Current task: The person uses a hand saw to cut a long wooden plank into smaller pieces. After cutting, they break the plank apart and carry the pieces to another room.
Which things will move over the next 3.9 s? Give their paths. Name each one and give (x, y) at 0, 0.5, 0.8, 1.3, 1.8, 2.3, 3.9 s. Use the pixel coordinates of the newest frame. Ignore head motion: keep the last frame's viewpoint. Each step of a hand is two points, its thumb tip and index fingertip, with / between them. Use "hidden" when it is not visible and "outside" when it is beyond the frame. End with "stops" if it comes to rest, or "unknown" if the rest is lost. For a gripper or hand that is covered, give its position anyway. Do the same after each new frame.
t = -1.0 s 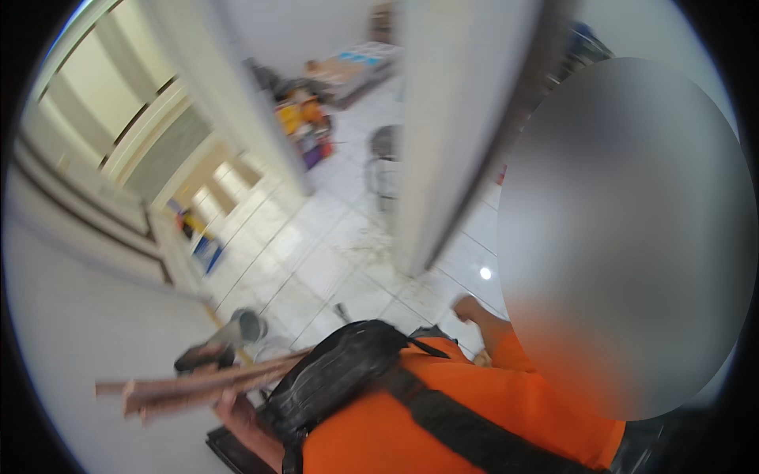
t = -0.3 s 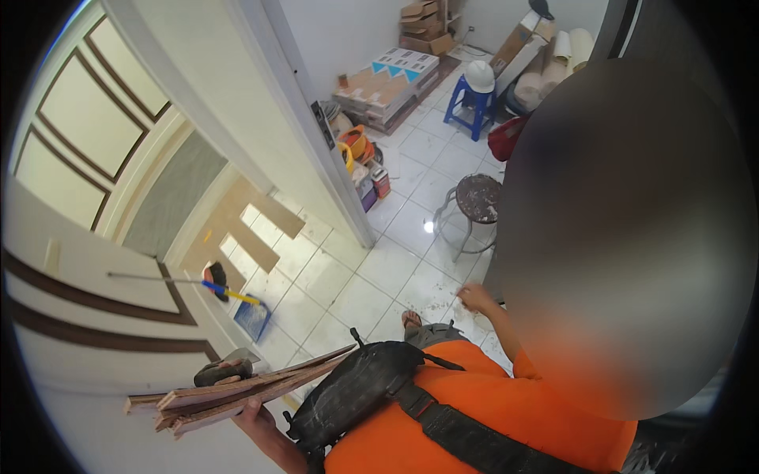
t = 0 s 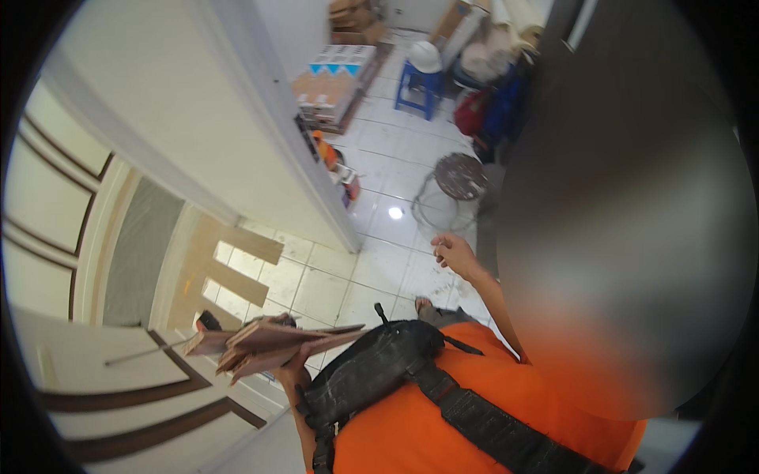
bundle of cut wooden planks: (263, 345) (389, 222) (403, 139) (341, 53) (304, 43) (294, 51) hidden
lit cigarette: hidden (499, 244) (501, 187) (489, 59) outside outside hidden
left hand: (308, 345)/(269, 318) (410, 265)/(408, 231) (436, 171)/(421, 152) (365, 55)/(346, 49) (323, 42)/(305, 42) (304, 48)/(289, 52) unknown
right hand: (437, 248)/(435, 245) (497, 250)/(497, 246) (518, 225)/(513, 224) (523, 69)/(488, 58) outside outside (301, 92)/(297, 94)

